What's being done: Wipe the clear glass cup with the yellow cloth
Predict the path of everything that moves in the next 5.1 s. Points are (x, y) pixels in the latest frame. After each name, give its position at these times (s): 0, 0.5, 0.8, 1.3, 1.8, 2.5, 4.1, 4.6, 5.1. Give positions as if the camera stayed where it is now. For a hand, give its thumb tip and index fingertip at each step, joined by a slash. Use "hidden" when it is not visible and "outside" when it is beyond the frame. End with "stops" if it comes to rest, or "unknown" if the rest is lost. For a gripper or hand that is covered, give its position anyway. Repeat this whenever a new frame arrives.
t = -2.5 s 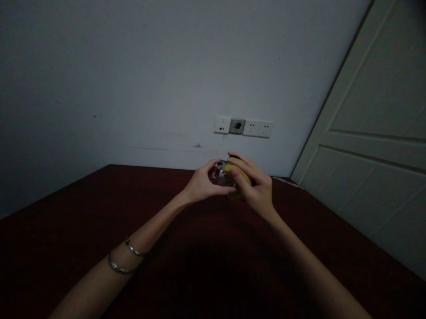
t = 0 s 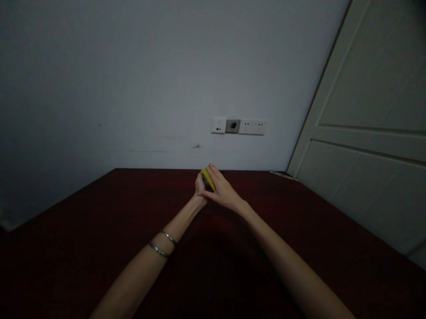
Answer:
clear glass cup: (206, 183) (209, 184) (211, 185) (214, 186) (215, 192) (219, 193) (216, 184) stops
yellow cloth: (208, 178) (211, 187) (213, 189) (222, 197) (248, 195) (224, 187) (220, 194) (222, 179) (221, 179)
right hand: (199, 195)/(203, 167) (225, 197)/(204, 178) (228, 195)/(206, 182) (231, 203)/(214, 195) (251, 198)/(242, 178) (234, 194)/(217, 179) (223, 207)/(214, 182) (223, 187)/(217, 171) (221, 187)/(217, 172)

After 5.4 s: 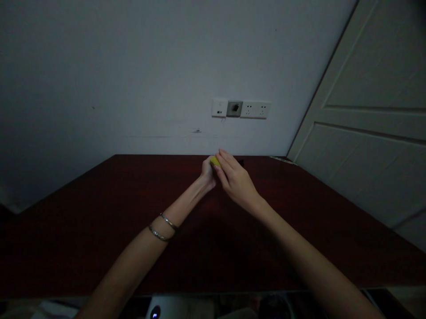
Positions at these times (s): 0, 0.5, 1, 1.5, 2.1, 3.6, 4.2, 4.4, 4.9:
clear glass cup: (216, 168) (216, 168) (219, 167) (223, 166) (223, 170) (223, 171) (223, 175) stops
yellow cloth: (216, 161) (214, 160) (216, 158) (230, 170) (231, 175) (234, 179) stops
right hand: (217, 169)/(213, 155) (217, 168)/(212, 155) (218, 166)/(213, 152) (229, 152)/(227, 154) (230, 162)/(225, 163) (231, 162)/(228, 165) (233, 165)/(229, 167) (234, 165)/(228, 167) (237, 165)/(231, 167)

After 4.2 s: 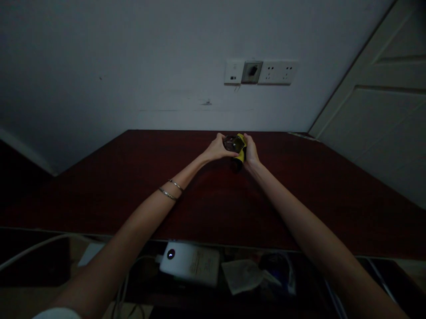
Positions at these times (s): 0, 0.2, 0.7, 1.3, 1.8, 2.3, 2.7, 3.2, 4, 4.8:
left hand: (237, 156)/(228, 140) (238, 157)/(232, 139) (238, 155)/(231, 141) (239, 155)/(235, 142) (241, 159)/(234, 141) (238, 151)/(232, 140) (240, 154)/(238, 140) (240, 152)/(237, 138) unknown
right hand: (244, 134)/(239, 136) (245, 134)/(239, 137) (249, 134)/(242, 137) (250, 135)/(244, 138) (250, 135)/(244, 138) (247, 136)/(242, 137) (253, 134)/(247, 137) (250, 134)/(245, 137) (248, 138)/(244, 139) (250, 138)/(246, 139)

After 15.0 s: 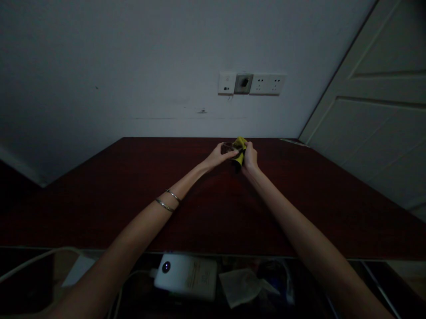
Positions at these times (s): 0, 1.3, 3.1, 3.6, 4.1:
clear glass cup: (231, 150) (218, 151) (220, 153) (218, 153) (215, 153)
yellow cloth: (240, 152) (241, 133) (230, 141) (208, 146) (218, 154)
left hand: (237, 154)/(233, 147) (212, 141)/(222, 143) (210, 146)/(221, 147) unknown
right hand: (246, 143)/(240, 143) (237, 137)/(234, 127) (232, 142)/(225, 125) (217, 157)/(201, 146) (232, 163)/(214, 159)

